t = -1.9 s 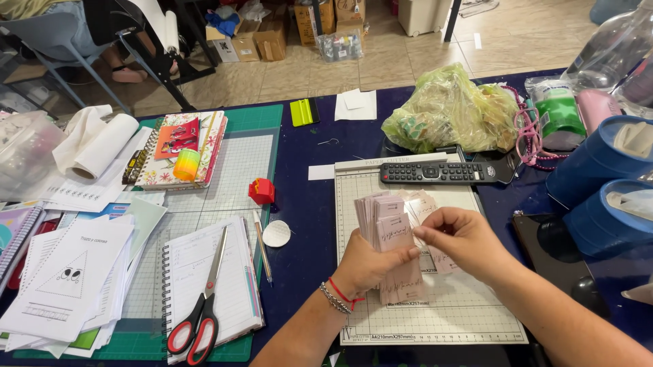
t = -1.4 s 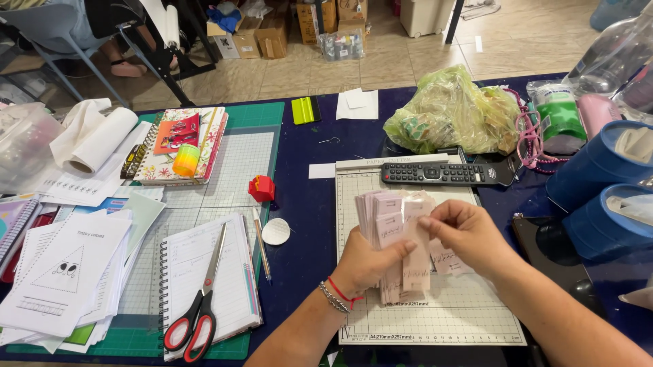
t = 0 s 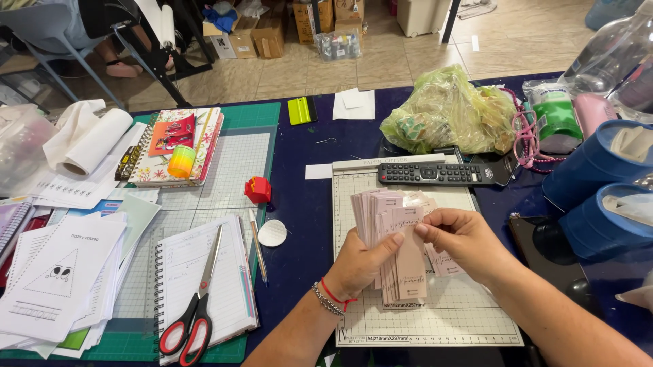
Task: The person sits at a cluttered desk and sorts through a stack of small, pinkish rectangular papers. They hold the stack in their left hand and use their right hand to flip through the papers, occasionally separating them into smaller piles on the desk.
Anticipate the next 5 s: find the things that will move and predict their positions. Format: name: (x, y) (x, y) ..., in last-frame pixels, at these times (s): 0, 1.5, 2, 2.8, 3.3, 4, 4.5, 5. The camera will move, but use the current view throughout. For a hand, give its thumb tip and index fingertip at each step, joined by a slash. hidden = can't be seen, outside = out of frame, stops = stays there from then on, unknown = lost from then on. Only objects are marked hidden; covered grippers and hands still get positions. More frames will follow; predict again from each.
stack of pink paper cards: (388, 236) (360, 224) (368, 224) (390, 237) (383, 234) (375, 227) stops
pink paper card: hidden (438, 240) (413, 246) (406, 261) (406, 256) hidden hidden hidden
pink paper card: hidden hidden hidden hidden (434, 236) (424, 216) (408, 222) hidden
left hand: (412, 233)/(408, 224) (394, 223)/(380, 206) (401, 229)/(388, 215) (414, 248)/(405, 227) (398, 239)/(399, 219) (392, 229)/(389, 208) (399, 237)/(394, 211) (395, 229)/(392, 214)
right hand: (418, 230)/(421, 233) (428, 226)/(432, 208) (416, 237)/(423, 234) (409, 242)/(413, 239) (428, 222)/(435, 196) (433, 215)/(436, 202) (413, 232)/(418, 234) (421, 220)/(424, 219)

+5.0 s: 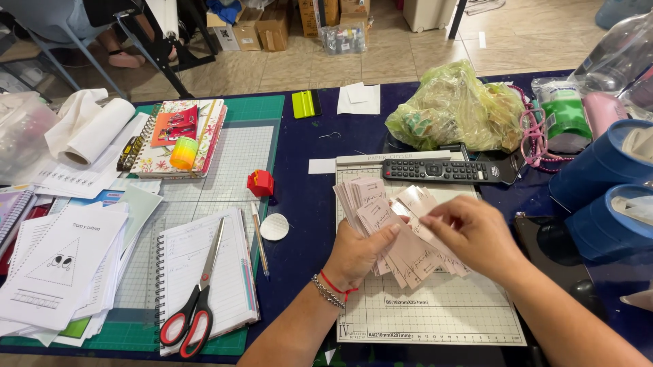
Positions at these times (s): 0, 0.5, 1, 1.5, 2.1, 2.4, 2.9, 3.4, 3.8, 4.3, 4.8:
stack of pink paper cards: (380, 224) (375, 222) (375, 222) (379, 223) (367, 216) (381, 225) (373, 223) (368, 220) (381, 227) (378, 225) (370, 221)
pink paper card: (426, 219) (422, 211) (397, 235) hidden hidden hidden hidden hidden hidden hidden hidden
pink paper card: hidden hidden hidden hidden (425, 217) (422, 208) (411, 224) (393, 221) hidden hidden hidden
left hand: (399, 226)/(396, 211) (399, 231)/(396, 206) (401, 229)/(392, 206) (403, 230)/(400, 206) (390, 213)/(380, 194) (404, 227)/(397, 208) (401, 217)/(394, 198) (392, 215)/(382, 199) (405, 234)/(399, 213) (401, 226)/(396, 206) (394, 223)/(397, 209)
right hand: (426, 218)/(429, 217) (432, 218)/(433, 219) (413, 246)/(416, 242) (410, 244)/(413, 244) (441, 219)/(444, 196) (409, 249)/(412, 246) (416, 225)/(418, 227) (442, 221)/(449, 211) (418, 233)/(424, 234) (422, 221)/(425, 220) (426, 217)/(428, 222)

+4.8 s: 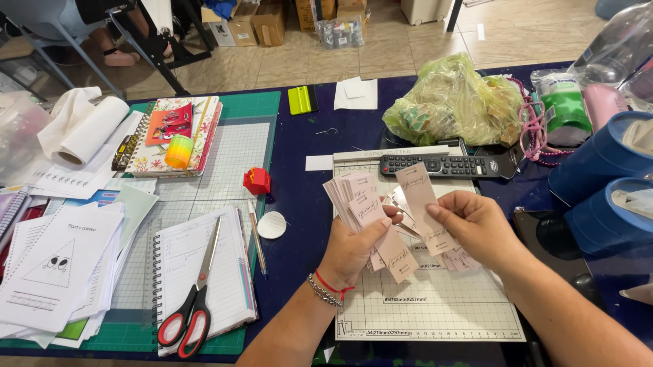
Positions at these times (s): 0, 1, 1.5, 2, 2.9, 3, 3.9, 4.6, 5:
stack of pink paper cards: (367, 218) (374, 220) (362, 211) (362, 214) (356, 211) (359, 211) (375, 220) (375, 220) (387, 222)
pink paper card: (425, 208) (405, 224) hidden hidden hidden hidden hidden hidden hidden
pink paper card: hidden hidden (421, 203) (428, 219) (425, 211) (427, 218) (391, 224) hidden hidden
pink paper card: hidden hidden hidden hidden hidden hidden hidden (433, 228) (400, 235)
left hand: (391, 220)/(394, 206) (399, 222)/(396, 202) (385, 210)/(373, 195) (393, 215)/(377, 194) (382, 207)/(366, 188) (385, 209)/(371, 190) (403, 220)/(398, 217) (397, 221)/(397, 211) (409, 236)/(404, 220)
right hand: (424, 214)/(426, 218) (408, 233)/(409, 236) (434, 206)/(436, 202) (433, 214)/(441, 203) (434, 217)/(433, 213) (434, 218)/(438, 206) (413, 231)/(413, 223) (429, 220)/(431, 208) (412, 240)/(417, 233)

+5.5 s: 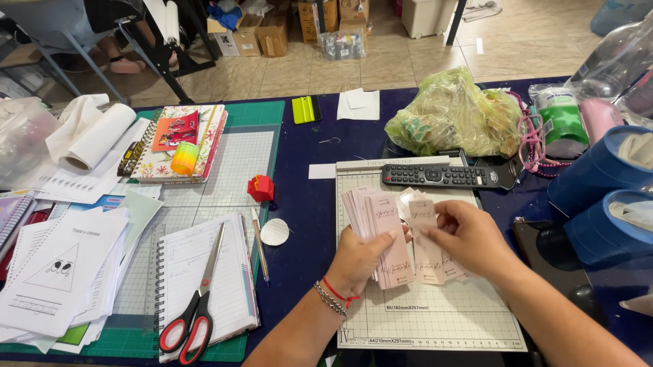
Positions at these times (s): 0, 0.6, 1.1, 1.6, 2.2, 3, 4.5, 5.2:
pink paper card: (426, 241) (414, 246) (399, 241) hidden hidden hidden hidden hidden
pink paper card: hidden hidden (433, 246) (424, 234) (389, 238) hidden hidden hidden
pink paper card: hidden hidden hidden hidden (432, 243) (427, 240) (409, 247) hidden
left hand: (404, 234)/(399, 223) (417, 244)/(405, 227) (406, 241)/(397, 223) (404, 233)/(396, 222) (403, 229)/(395, 221) (405, 234)/(405, 227) (417, 248)/(403, 229) (412, 243)/(400, 229)
right hand: (427, 234)/(436, 216) (410, 234)/(419, 239) (419, 230)/(422, 228) (422, 226)/(432, 234) (428, 229)/(437, 214) (429, 227)/(437, 221) (422, 230)/(423, 234) (413, 243)/(415, 234)

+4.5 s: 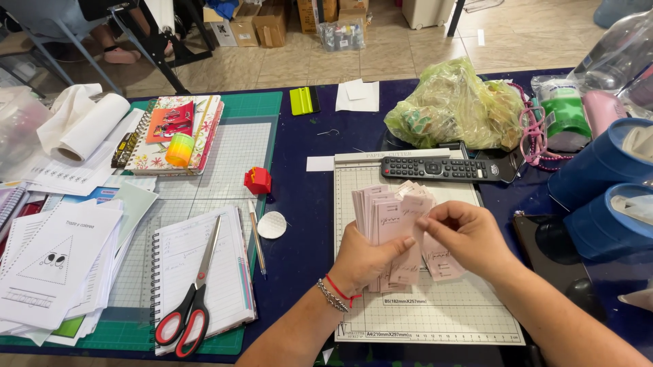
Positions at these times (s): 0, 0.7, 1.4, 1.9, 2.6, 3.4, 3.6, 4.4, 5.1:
stack of pink paper cards: (386, 230) (389, 230) (384, 231) (380, 230) (383, 231) (367, 226) (367, 225) (376, 227) (370, 223)
pink paper card: hidden hidden hidden (433, 232) (418, 243) (401, 231) (401, 232) hidden hidden
pink paper card: hidden hidden hidden hidden hidden (436, 232) (435, 236) (437, 235) (429, 219)
left hand: (417, 242)/(403, 223) (411, 237)/(400, 223) (405, 235)/(401, 221) (400, 233)/(404, 219) (403, 228)/(402, 213) (391, 216)/(377, 197) (394, 217)/(379, 196) (397, 225)/(392, 208) (392, 220)/(392, 205)
right hand: (422, 224)/(423, 227) (412, 237)/(414, 228) (416, 226)/(419, 220) (437, 212)/(444, 202) (418, 224)/(421, 224) (429, 209)/(438, 202) (426, 217)/(437, 203) (430, 215)/(443, 190) (433, 218)/(440, 202)

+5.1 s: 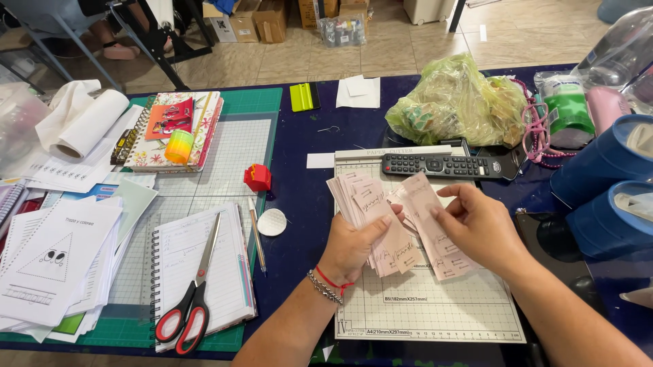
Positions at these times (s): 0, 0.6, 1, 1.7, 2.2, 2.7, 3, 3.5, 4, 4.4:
stack of pink paper cards: (371, 220) (377, 222) (376, 223) (371, 220) (374, 225) (322, 280) (319, 311) (318, 315) (323, 329) (326, 323)
pink paper card: (431, 216) (410, 211) hidden hidden hidden hidden hidden hidden hidden hidden
pink paper card: hidden hidden (429, 217) (415, 221) (400, 231) hidden hidden hidden hidden hidden
pink paper card: hidden hidden hidden hidden hidden (398, 254) (348, 327) (340, 334) hidden hidden
pink paper card: hidden hidden hidden hidden hidden hidden hidden (371, 264) (381, 285) (359, 275)
left hand: (394, 218)/(393, 202) (404, 226)/(399, 205) (399, 219)/(401, 204) (404, 218)/(399, 203) (405, 223)/(390, 207) (338, 274)/(339, 255) (349, 305)/(340, 282) (338, 315)/(338, 290) (344, 326)/(337, 293) (337, 320)/(347, 302)
right hand: (435, 215)/(442, 199) (417, 229)/(423, 202) (426, 222)/(431, 214) (412, 226)/(413, 232) (410, 250)/(412, 240) (411, 268)/(413, 248) (357, 312)/(364, 294) (383, 253)/(380, 244) (346, 321)/(354, 312) (373, 267)/(372, 260)

